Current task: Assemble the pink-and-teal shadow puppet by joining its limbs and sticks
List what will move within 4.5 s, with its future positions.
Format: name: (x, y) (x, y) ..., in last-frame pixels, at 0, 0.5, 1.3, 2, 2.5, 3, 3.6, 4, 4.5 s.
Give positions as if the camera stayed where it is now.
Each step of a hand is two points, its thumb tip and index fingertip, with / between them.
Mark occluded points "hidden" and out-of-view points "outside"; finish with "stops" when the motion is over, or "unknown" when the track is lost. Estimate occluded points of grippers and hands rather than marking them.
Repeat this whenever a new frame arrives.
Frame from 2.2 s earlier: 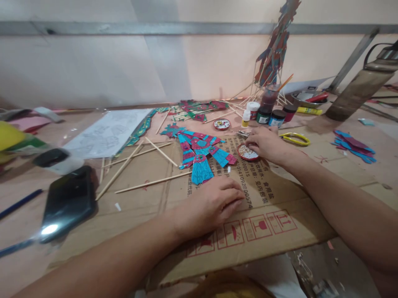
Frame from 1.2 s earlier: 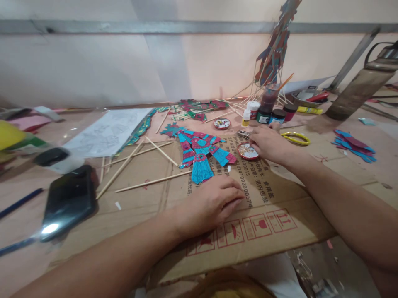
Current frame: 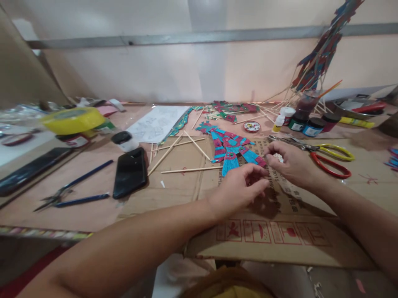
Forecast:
left hand: (270, 181)/(269, 178) (260, 162)/(257, 172) (258, 164)/(252, 170) (260, 163)/(254, 172) (257, 164)/(255, 171) (254, 166)/(253, 168) (258, 164)/(253, 167) stops
right hand: (268, 158)/(266, 160) (254, 164)/(255, 167) (255, 164)/(256, 169) (257, 164)/(259, 169) (258, 167)/(259, 169) (257, 167)/(258, 170) (257, 166)/(257, 167) (256, 166)/(257, 166) (260, 167)/(261, 168)

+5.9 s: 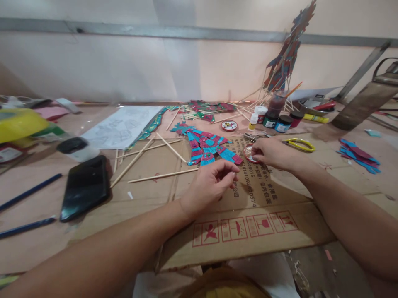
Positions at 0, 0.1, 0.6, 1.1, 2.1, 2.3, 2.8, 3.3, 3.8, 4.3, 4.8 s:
small white joint fastener: hidden hidden hidden hidden hidden hidden (254, 156) (235, 167) (228, 166) stops
left hand: (236, 175)/(239, 175) (236, 175)/(239, 175) (236, 176)/(240, 177) (237, 176)/(239, 177) (238, 177)/(240, 178) (237, 177)/(240, 178) (237, 174)/(239, 174) (233, 170)/(234, 172) (228, 162)/(227, 166) stops
right hand: (256, 157)/(259, 162) (256, 157)/(260, 162) (254, 156)/(258, 159) (256, 157)/(260, 161) (259, 158)/(261, 161) (258, 157)/(261, 161) (254, 154)/(258, 155) (241, 167)/(241, 169) (231, 164)/(232, 165) stops

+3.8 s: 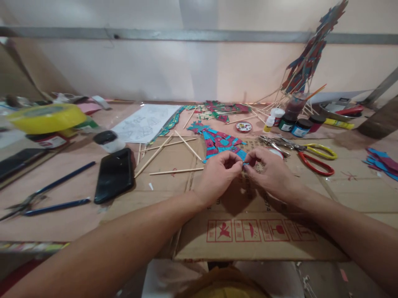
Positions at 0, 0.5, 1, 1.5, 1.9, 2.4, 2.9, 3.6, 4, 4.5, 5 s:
pink-and-teal shadow puppet: (218, 142) (218, 142) (218, 142) (218, 142) (218, 142) (218, 142) (218, 142) (218, 142) (224, 149) (220, 150) (220, 150)
small white joint fastener: (243, 167) (245, 168) (245, 169) (245, 169) (246, 170) (247, 171) (247, 172) (249, 172) (265, 146) (263, 144) (257, 143)
left hand: (243, 163)/(242, 166) (246, 161)/(243, 165) (246, 162)/(243, 165) (243, 165)/(244, 167) (246, 165)/(247, 167) (247, 165)/(247, 167) (247, 164)/(245, 165) (250, 163)/(248, 165) (244, 144)/(245, 144) (235, 146)/(238, 144) (237, 140)/(241, 140)
right hand: (246, 165)/(247, 166) (246, 164)/(247, 163) (246, 164)/(245, 164) (248, 164)/(248, 165) (250, 166)/(251, 167) (251, 165)/(252, 169) (251, 165)/(253, 169) (251, 164)/(252, 166) (266, 147)/(267, 148) (265, 149)/(265, 150) (259, 148)/(259, 149)

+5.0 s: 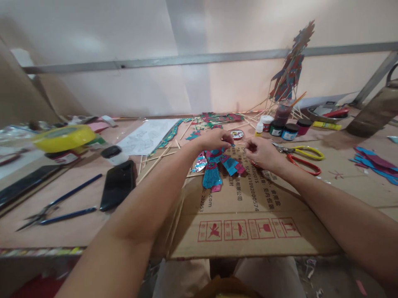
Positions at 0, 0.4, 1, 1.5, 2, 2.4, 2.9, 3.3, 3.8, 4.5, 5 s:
pink-and-teal shadow puppet: (213, 156) (212, 159) (211, 162) (211, 163) (211, 162) (210, 163) stops
small white joint fastener: (246, 148) (236, 146) (237, 151) (236, 151) (236, 153) (236, 153) (236, 152) (235, 152) stops
left hand: (228, 147)/(232, 146) (229, 149)/(232, 149) (234, 153)/(235, 153) (232, 154)/(234, 153) (233, 156)/(234, 154) (232, 156)/(235, 154) (233, 154)/(234, 153) (231, 155)/(234, 152) (231, 156)/(234, 149) stops
right hand: (248, 152)/(248, 153) (238, 149)/(240, 150) (240, 153)/(242, 154) (239, 154)/(240, 155) (240, 154)/(241, 155) (240, 154)/(242, 156) (241, 154)/(242, 155) (239, 155)/(241, 156) (237, 155)/(237, 157) stops

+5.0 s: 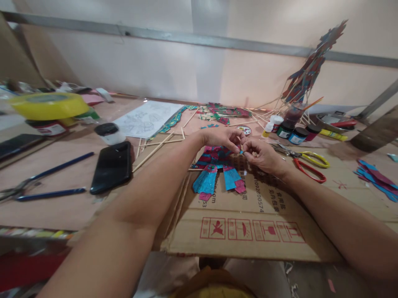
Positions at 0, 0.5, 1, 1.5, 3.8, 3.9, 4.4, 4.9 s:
left hand: (240, 156)/(242, 147) (239, 157)/(243, 150) (237, 157)/(240, 158) (240, 153)/(241, 153) unknown

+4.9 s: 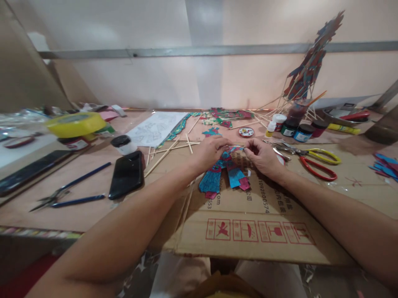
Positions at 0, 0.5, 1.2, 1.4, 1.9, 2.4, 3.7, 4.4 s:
left hand: (228, 147)/(234, 147) (225, 148)/(233, 149) (226, 148)/(234, 148) (226, 148)/(234, 148) (228, 148)/(234, 148) (225, 149)/(234, 148) (236, 150)/(240, 146) (240, 149)/(244, 146)

